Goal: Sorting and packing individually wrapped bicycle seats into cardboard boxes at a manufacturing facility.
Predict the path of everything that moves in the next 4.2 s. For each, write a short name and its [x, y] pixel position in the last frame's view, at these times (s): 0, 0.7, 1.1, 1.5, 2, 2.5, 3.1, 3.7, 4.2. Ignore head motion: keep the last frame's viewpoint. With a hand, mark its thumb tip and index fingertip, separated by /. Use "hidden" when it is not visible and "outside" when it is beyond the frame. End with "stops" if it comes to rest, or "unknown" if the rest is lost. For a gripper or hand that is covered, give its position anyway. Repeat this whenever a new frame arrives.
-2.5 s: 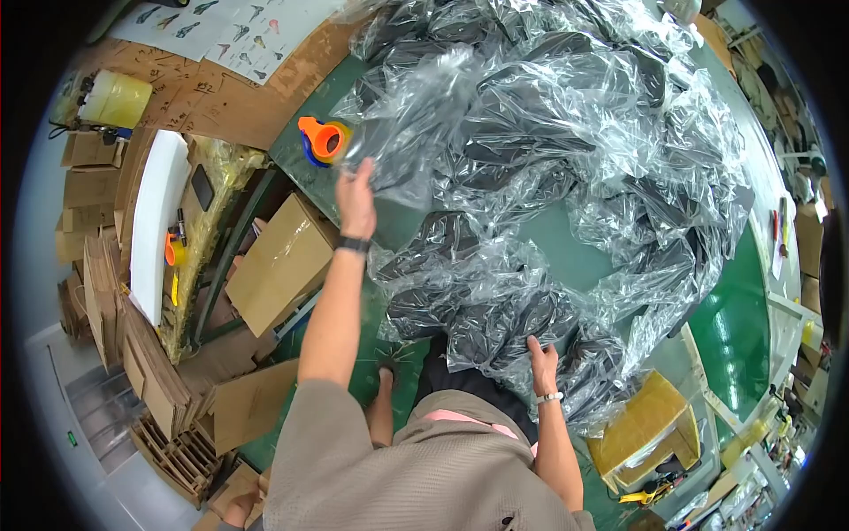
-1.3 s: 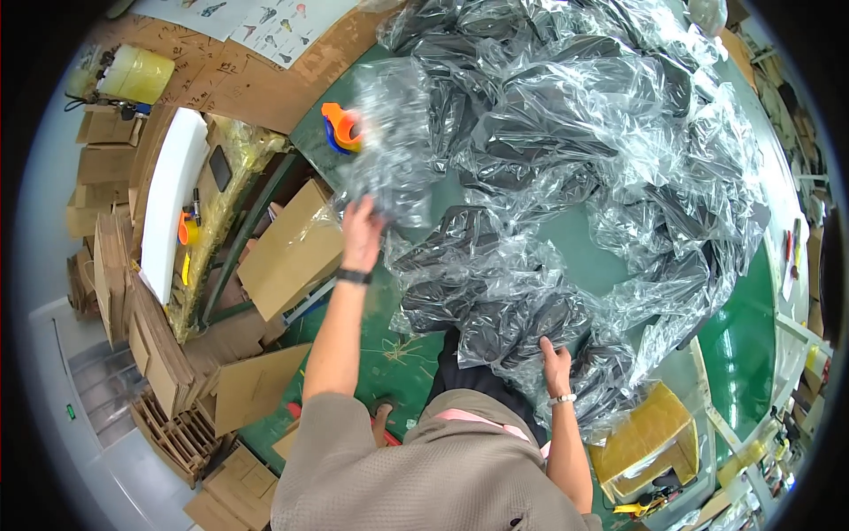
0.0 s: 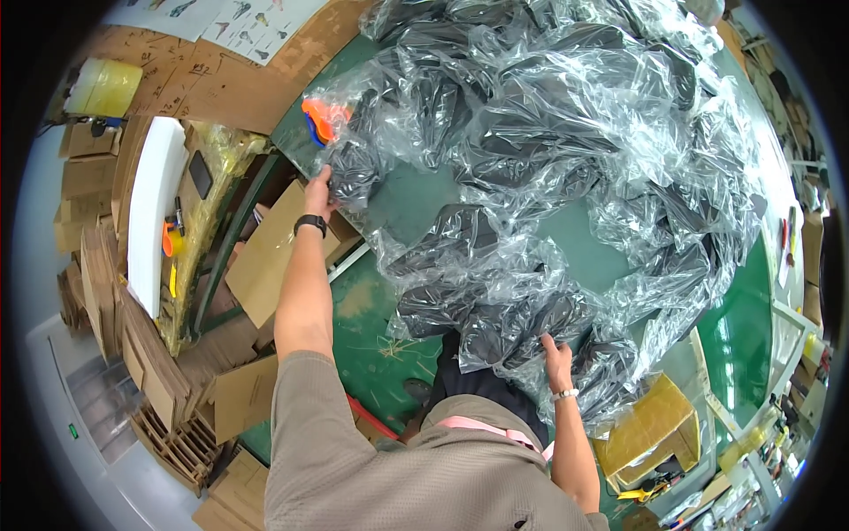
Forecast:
black bicycle seat in clear bag: [356, 166] [334, 163] stops
black bicycle seat in clear bag: [438, 106] [438, 106] [441, 116] [438, 110] [405, 184] [374, 203] hidden hidden hidden
black bicycle seat in clear bag: hidden hidden hidden hidden [411, 90] [406, 95] [371, 191] [389, 194] [388, 196]
left hand: [327, 166]/[330, 170] [416, 161]/[395, 144] [433, 165]/[418, 155] [432, 157]/[419, 154] [377, 208]/[367, 193] [433, 103]/[426, 110] [335, 232]/[339, 234] [359, 209]/[335, 208] [416, 295]/[382, 291]

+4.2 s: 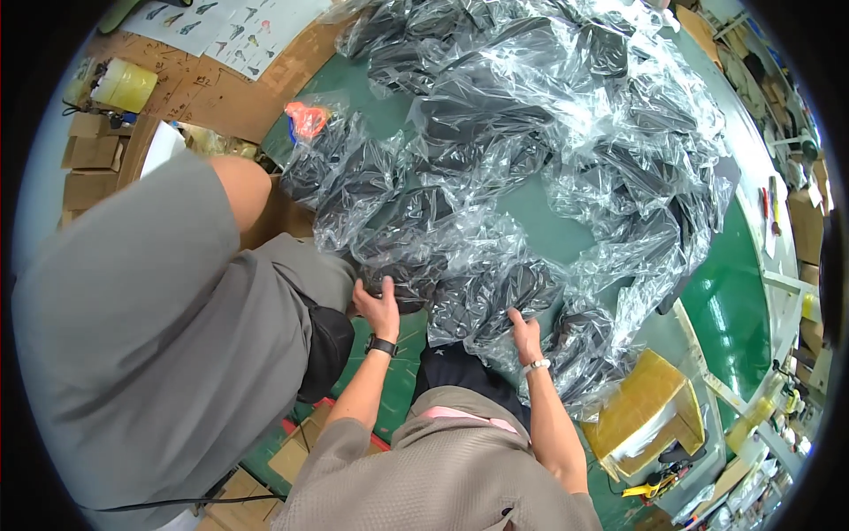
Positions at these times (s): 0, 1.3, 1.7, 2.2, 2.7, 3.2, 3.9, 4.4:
black bicycle seat in clear bag: [521, 295] [504, 269] stops
black bicycle seat in clear bag: hidden [640, 255] [634, 255] [557, 282] hidden hidden hidden hidden
black bicycle seat in clear bag: hidden hidden hidden [660, 271] [568, 264] [570, 264] [541, 302] [560, 279]
left hand: [388, 280]/[358, 280] [380, 267]/[364, 258] [576, 286]/[565, 260] [541, 272]/[540, 286] [536, 276]/[541, 289] [562, 277]/[558, 272] [535, 325]/[526, 313] [555, 295]/[557, 296]
right hand: [511, 311]/[513, 319] [616, 283]/[627, 286] [600, 259]/[605, 262] [633, 292]/[655, 299] [545, 296]/[579, 292] [551, 307]/[576, 299] [561, 358]/[588, 354] [570, 365]/[591, 361]

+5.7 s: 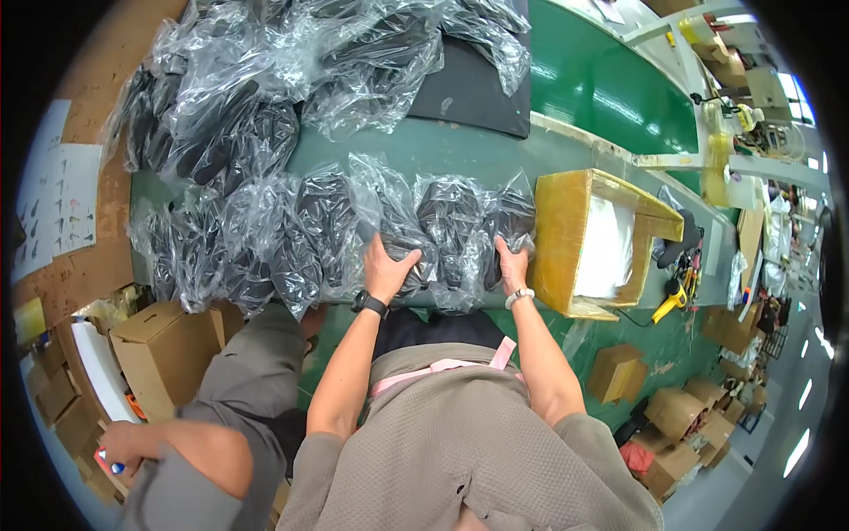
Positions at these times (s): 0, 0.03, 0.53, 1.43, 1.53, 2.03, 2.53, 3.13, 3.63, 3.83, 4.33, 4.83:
black bicycle seat in clear bag: [394, 228] [393, 228] [409, 222] [410, 223] [417, 221] [454, 211] [436, 212] stops
black bicycle seat in clear bag: [451, 230] [451, 230] [451, 230] [451, 230] [451, 230] [484, 212] stops
black bicycle seat in clear bag: hidden hidden hidden hidden hidden hidden [225, 138] [214, 120] [388, 186] [443, 197] [452, 229] [446, 231]
black bicycle seat in clear bag: hidden hidden hidden hidden hidden hidden hidden hidden [206, 111] [206, 111] [212, 71] [399, 265]
right hand: [498, 239]/[514, 235] [498, 238]/[514, 235] [499, 223]/[501, 223] [508, 240]/[509, 235] [506, 237]/[506, 233] [503, 262]/[506, 238] [403, 250]/[408, 233] [408, 251]/[412, 243] [399, 150]/[373, 158] [425, 180]/[407, 182] [445, 222]/[428, 215] [412, 235]/[409, 230]

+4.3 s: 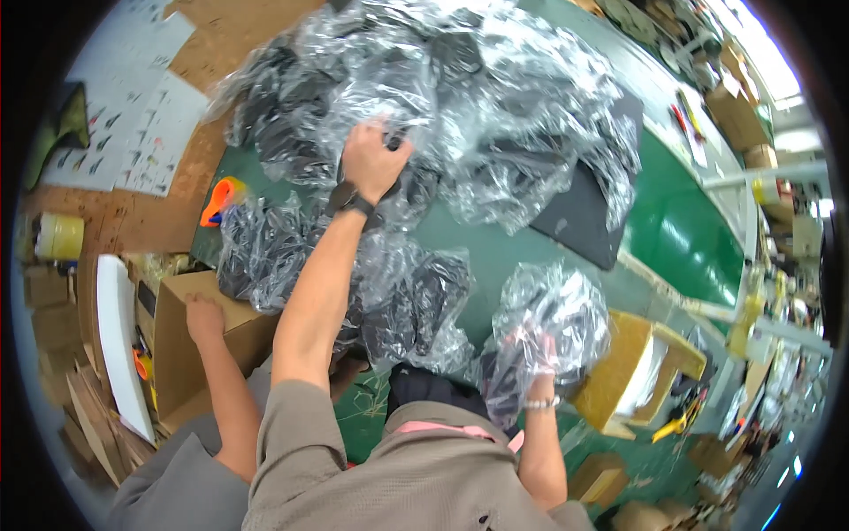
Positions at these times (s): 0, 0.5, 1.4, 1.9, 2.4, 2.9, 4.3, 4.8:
black bicycle seat in clear bag: [537, 339] [537, 341] [565, 346] [544, 329] hidden hidden hidden hidden
black bicycle seat in clear bag: [389, 104] [497, 361] [541, 364] [526, 344] [505, 337] [487, 338] [418, 308] [422, 308]
left hand: [410, 145]/[392, 125] [502, 342]/[498, 335] [490, 357]/[504, 358] [488, 338]/[496, 333] [469, 360]/[453, 337] [478, 372]/[460, 343] [372, 355]/[376, 356] [413, 342]/[386, 321]
right hand: [539, 334]/[525, 323] [513, 339]/[509, 332] [554, 331]/[539, 325] [560, 315]/[549, 310] [502, 299]/[497, 298] [464, 305]/[472, 287] [387, 350]/[378, 337] [423, 320]/[430, 307]

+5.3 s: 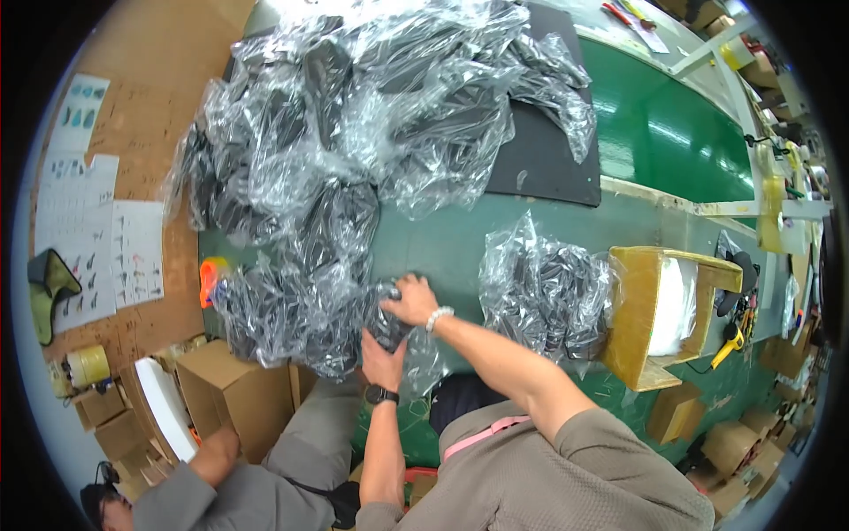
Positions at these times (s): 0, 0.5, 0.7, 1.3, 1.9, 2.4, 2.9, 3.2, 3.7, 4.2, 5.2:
black bicycle seat in clear bag: [389, 316] [363, 288] [363, 288] [363, 288] hidden hidden hidden hidden hidden hidden hidden
black bicycle seat in clear bag: [451, 119] [443, 116] [448, 112] [497, 272] [473, 268] hidden hidden hidden hidden hidden hidden
black bicycle seat in clear bag: [431, 166] [431, 166] [431, 166] [464, 127] [431, 270] [459, 264] [424, 297] [373, 325] [370, 310] [381, 309] hidden
black bicycle seat in clear bag: [341, 223] [341, 223] [341, 223] [341, 223] [341, 223] [341, 223] [341, 223] [341, 223] [341, 223] [316, 235] [471, 267]
left hand: [401, 343]/[362, 330] [433, 272]/[407, 247] [455, 186]/[430, 165] [464, 162]/[456, 146] [435, 323]/[415, 301] [463, 321]/[450, 299] [425, 308]/[400, 306] [374, 336]/[351, 336] [390, 320]/[343, 315] [342, 211]/[324, 197] [396, 248]/[363, 242]
right hand: [382, 306]/[395, 288] [461, 118]/[481, 117] [468, 105]/[475, 112] [505, 271]/[512, 264] [491, 275]/[489, 268] [471, 266]/[482, 257] [440, 311]/[450, 298] [396, 341]/[398, 325] [445, 227]/[447, 224] [456, 281]/[453, 280] [471, 275]/[470, 269]

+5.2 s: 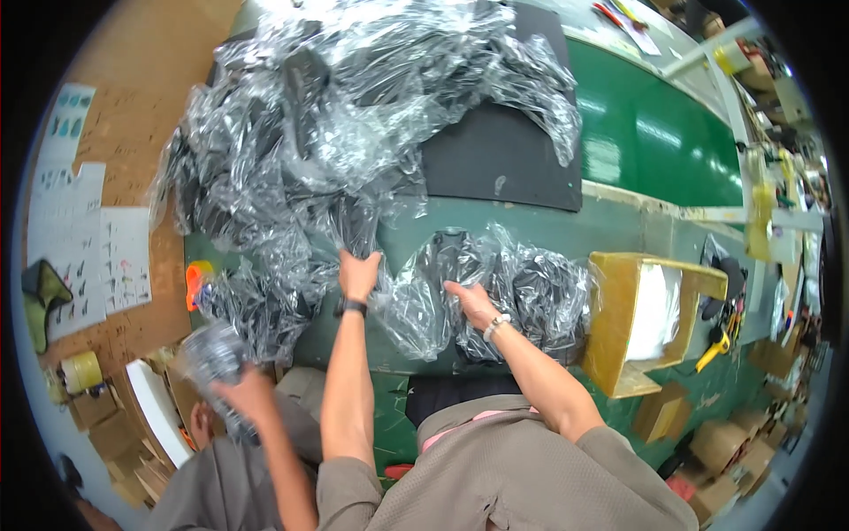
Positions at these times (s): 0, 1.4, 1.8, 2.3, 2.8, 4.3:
black bicycle seat in clear bag: [448, 275] [331, 323] [310, 347] stops
black bicycle seat in clear bag: hidden [302, 260] [312, 254] [344, 243] [469, 292] hidden
left hand: [377, 253]/[346, 246] [332, 322]/[312, 315] [355, 253]/[338, 248] [399, 261]/[390, 262] [347, 180]/[329, 171] [464, 338]/[436, 317]
right hand: [451, 281]/[451, 275] [432, 320]/[430, 316] [446, 311]/[444, 311] [450, 284]/[445, 285] [470, 279]/[466, 280] [454, 293]/[456, 288]

